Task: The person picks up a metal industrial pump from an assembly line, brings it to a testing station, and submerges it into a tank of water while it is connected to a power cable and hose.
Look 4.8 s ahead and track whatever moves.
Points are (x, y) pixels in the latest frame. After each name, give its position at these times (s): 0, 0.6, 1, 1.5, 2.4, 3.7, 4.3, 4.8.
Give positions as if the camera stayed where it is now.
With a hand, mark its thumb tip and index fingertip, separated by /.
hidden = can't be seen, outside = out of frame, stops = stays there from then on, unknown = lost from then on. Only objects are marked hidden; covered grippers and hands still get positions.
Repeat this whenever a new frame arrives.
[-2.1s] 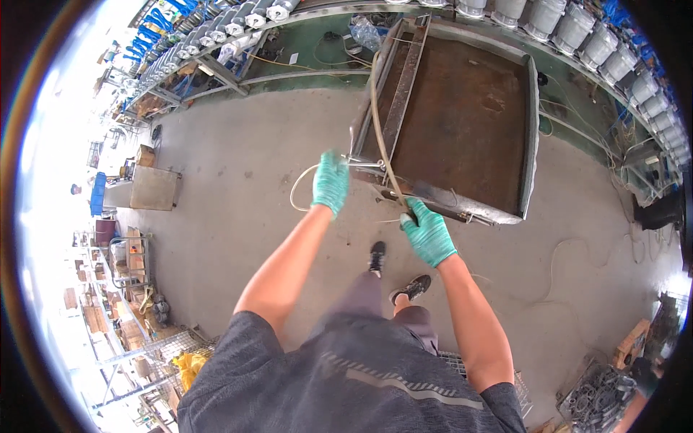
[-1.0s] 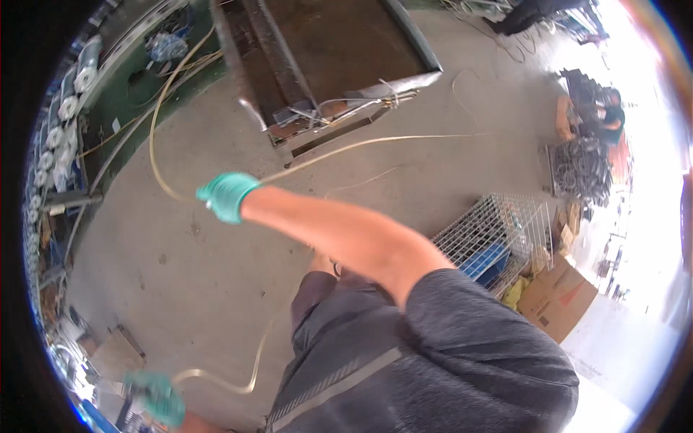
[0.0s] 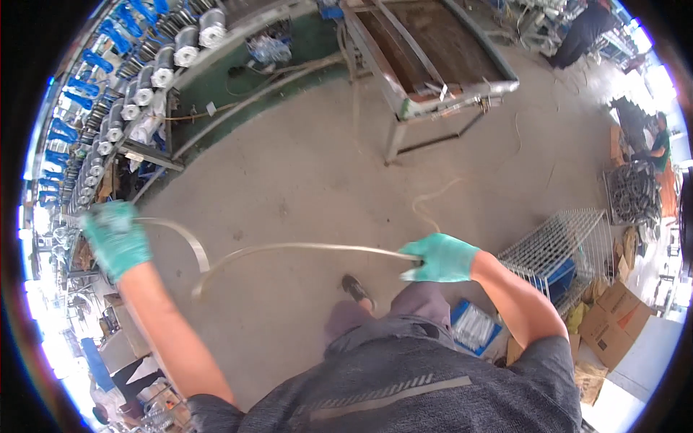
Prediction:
metal air nozzle with translucent hose: (87, 222) (423, 90) (490, 145) (511, 189) (492, 191) (447, 232) (441, 185) (427, 173)
left hand: (85, 215)/(99, 210) (425, 87)/(427, 99) (468, 121)/(476, 121) (352, 66)/(352, 69) (268, 72)/(271, 72) (205, 140)/(208, 142) (211, 115)/(214, 117) (279, 32)/(281, 35)
right hand: (407, 279)/(403, 254) (487, 223)/(485, 179) (467, 116)/(475, 119) (455, 111)/(459, 115) (424, 112)/(429, 123) (382, 168)/(387, 173) (383, 126)/(390, 131) (410, 117)/(413, 128)

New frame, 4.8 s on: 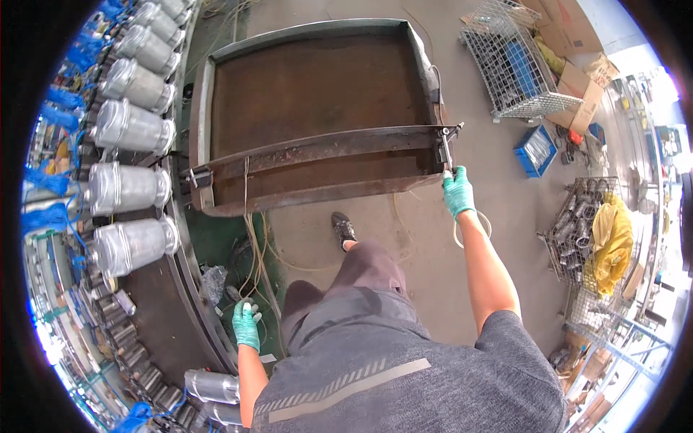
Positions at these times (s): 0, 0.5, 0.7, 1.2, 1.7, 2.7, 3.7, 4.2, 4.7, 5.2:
metal air nozzle with translucent hose: (447, 157) (443, 152) (443, 122) (423, 82) stops
rusty metal water tank on legs: (319, 114) (319, 114) (315, 99) (306, 103) (302, 104) (293, 93) (275, 67) (253, 60) (247, 64) (247, 64)
left hand: (247, 304)/(249, 300) (240, 215)/(242, 207) (221, 162)/(217, 152) (235, 125)/(233, 137) (231, 130)/(226, 144) (225, 123)/(220, 131) (221, 96)/(213, 99) (226, 91)/(217, 95) (197, 98)/(192, 96) (87, 273)/(96, 261)
right hand: (444, 171)/(450, 171) (451, 164)/(456, 166) (432, 127)/(438, 123) (391, 94)/(400, 105) (381, 93)/(391, 108) (361, 75)/(373, 89) (354, 46)/(367, 58) (360, 41)/(366, 43) (430, 233)/(440, 229) (375, 151)/(376, 160)

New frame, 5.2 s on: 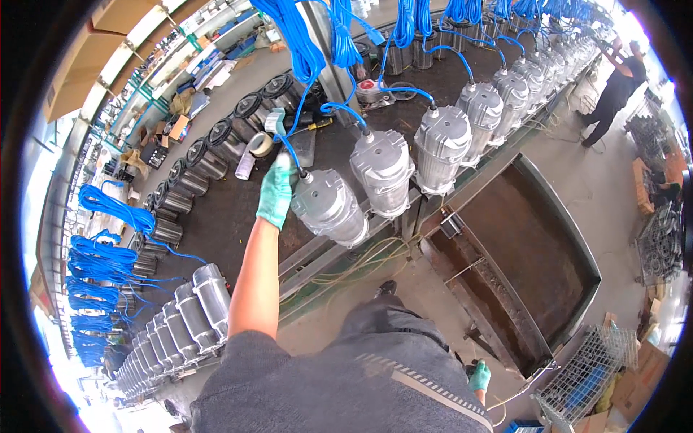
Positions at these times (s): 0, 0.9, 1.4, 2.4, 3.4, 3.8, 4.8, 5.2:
silver cylindrical pump: (330, 208) (450, 266) (488, 275) (489, 284) (481, 282) (475, 280) (489, 296) (477, 290)
bundled blue power cable: (295, 35) (295, 35) (295, 35) (308, 23) (328, 194) (329, 200) stops
left hand: (283, 155)/(300, 161) (446, 228)/(446, 257) (470, 223)/(473, 237) (344, 43)/(330, 36) (355, 220)/(351, 212) (445, 234)/(447, 230) (463, 271)/(467, 257) (455, 277)/(464, 250)
right hand: (479, 360)/(472, 361) (487, 292)/(476, 286) (517, 307)/(512, 299) (522, 303)/(517, 295) (520, 308)/(513, 299) (519, 306)/(510, 303) (528, 324)/(519, 330) (524, 318)/(515, 328)

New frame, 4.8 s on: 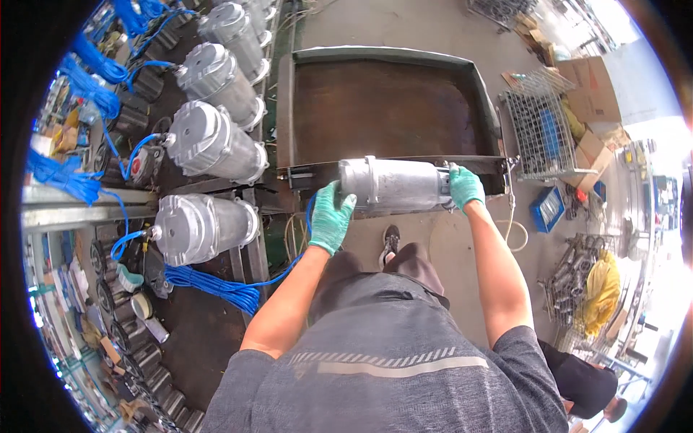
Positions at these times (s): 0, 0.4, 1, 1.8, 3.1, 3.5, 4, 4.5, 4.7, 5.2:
small metal hand tool: hidden hidden hidden hidden (521, 177) (498, 191) (468, 187) hidden hidden hidden
left hand: (351, 198)/(340, 184) (351, 209)/(331, 184) (342, 216)/(324, 191) (350, 207)/(333, 177) (346, 207)/(340, 169) (348, 204)/(338, 170) (355, 202)/(346, 169) (353, 198)/(339, 166) (348, 194)/(339, 163) (377, 183)/(364, 148)
right hand: (453, 164)/(452, 173) (444, 164)/(447, 176) (441, 169)/(444, 178) (449, 169)/(449, 179) (529, 172)/(529, 176) (508, 195)/(508, 187) (466, 194)/(468, 181) (462, 189)/(457, 172) (456, 185)/(456, 181) (438, 165)/(446, 168)

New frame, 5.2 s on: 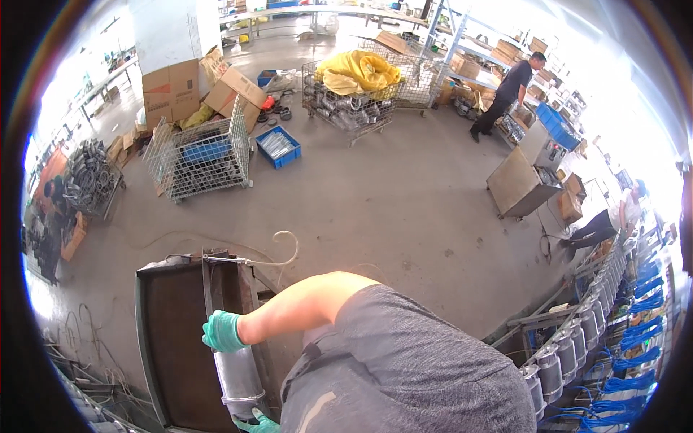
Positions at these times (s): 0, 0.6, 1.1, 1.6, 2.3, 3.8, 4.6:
left hand: (246, 388)/(222, 395) (242, 385)/(219, 389) (255, 408)/(236, 415) (266, 405)/(242, 412) (265, 402)/(240, 410) stops
right hand: (216, 348)/(217, 338) (222, 341)/(221, 336) (230, 343)/(230, 342) (228, 324)/(234, 314) (226, 323)/(225, 316) (228, 320)/(214, 318) (234, 322)/(223, 319)

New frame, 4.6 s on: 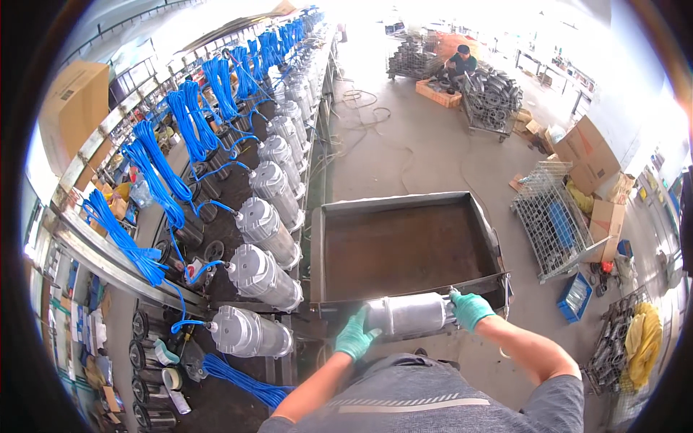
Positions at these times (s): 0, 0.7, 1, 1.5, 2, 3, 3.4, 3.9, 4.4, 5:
metal air nozzle with translucent hose: (506, 298) (506, 298) (506, 298) (506, 298) (506, 298) (504, 294) (494, 271) (479, 312) (472, 320) (478, 325)
silver cylindrical pump: (409, 315) (406, 316) (406, 316) (404, 315) (404, 317) (406, 316) (403, 318) (393, 313) (385, 310) (381, 313)
right hand: (454, 310)/(453, 298) (448, 301)/(455, 290) (459, 312)/(452, 304) (446, 305)/(452, 302) (457, 310)/(443, 301) (494, 304)/(508, 301) (491, 272)/(496, 269) (447, 307)/(444, 299) (437, 298)/(441, 297) (443, 307)/(445, 302)

